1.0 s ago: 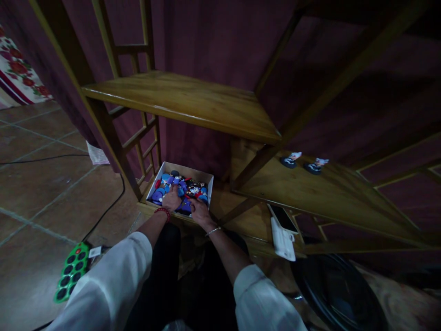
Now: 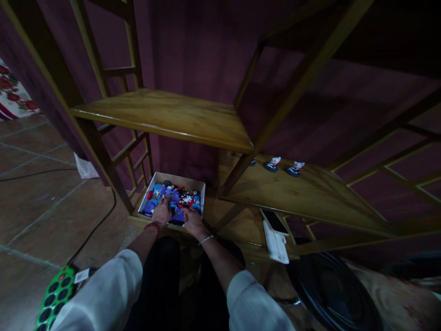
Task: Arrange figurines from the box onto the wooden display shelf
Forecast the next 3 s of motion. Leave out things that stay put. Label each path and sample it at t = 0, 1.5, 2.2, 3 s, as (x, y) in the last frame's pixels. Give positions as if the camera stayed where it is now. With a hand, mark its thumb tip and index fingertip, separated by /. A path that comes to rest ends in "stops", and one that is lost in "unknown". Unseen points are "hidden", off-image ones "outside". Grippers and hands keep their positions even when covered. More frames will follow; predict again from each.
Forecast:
left hand: (169, 209)/(171, 199) (170, 206)/(173, 199) (168, 207)/(172, 204) (190, 208)/(195, 198)
right hand: (186, 216)/(180, 210) (185, 217)/(179, 208) (189, 213)/(185, 206) (190, 210)/(189, 200)

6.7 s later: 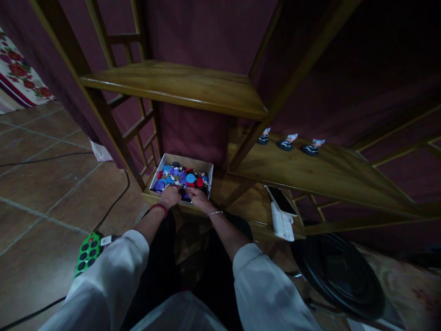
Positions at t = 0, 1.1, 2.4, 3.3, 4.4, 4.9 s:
left hand: (179, 192)/(183, 189) (171, 191)/(170, 188) (172, 187)/(176, 183) (178, 189)/(182, 185) stops
right hand: (189, 194)/(184, 188) (198, 194)/(192, 192) (195, 187)/(193, 175) (193, 192)/(184, 191) (194, 187)/(187, 179) (194, 188)/(187, 179)

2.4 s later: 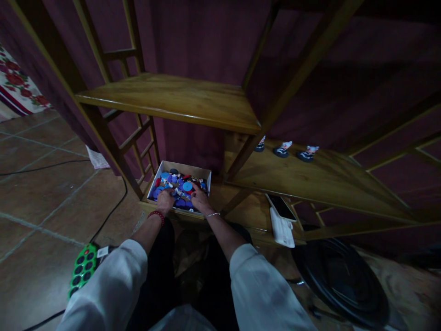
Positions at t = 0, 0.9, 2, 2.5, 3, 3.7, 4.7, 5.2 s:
left hand: (170, 196)/(174, 191) (176, 197)/(180, 193) (178, 199)/(182, 192) (178, 199)/(182, 190) (176, 195)/(178, 189) (175, 196)/(177, 190) (175, 195)/(176, 188) (180, 195)/(178, 187)
right hand: (193, 195)/(191, 183) (191, 200)/(182, 199) (192, 195)/(185, 186) (192, 195)/(185, 187) (189, 193)/(183, 185) (182, 187)/(179, 180) (184, 189)/(182, 188) (186, 190)/(183, 190)

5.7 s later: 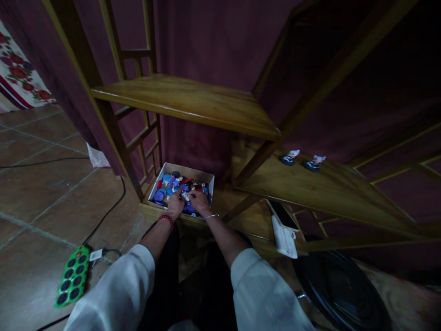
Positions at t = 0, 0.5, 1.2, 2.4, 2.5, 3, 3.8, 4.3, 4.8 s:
left hand: (183, 198)/(183, 189) (184, 198)/(184, 191) (182, 202)/(182, 195) (185, 200)/(185, 201) (184, 199)/(184, 198) (180, 198)/(180, 194) stops
right hand: (191, 196)/(187, 196) (191, 198)/(187, 198) (191, 191)/(187, 187) (175, 188)/(173, 185) (179, 188)/(174, 185) (196, 196)/(193, 192) (194, 201)/(193, 194) (193, 201)/(188, 195) (189, 198)/(186, 195)

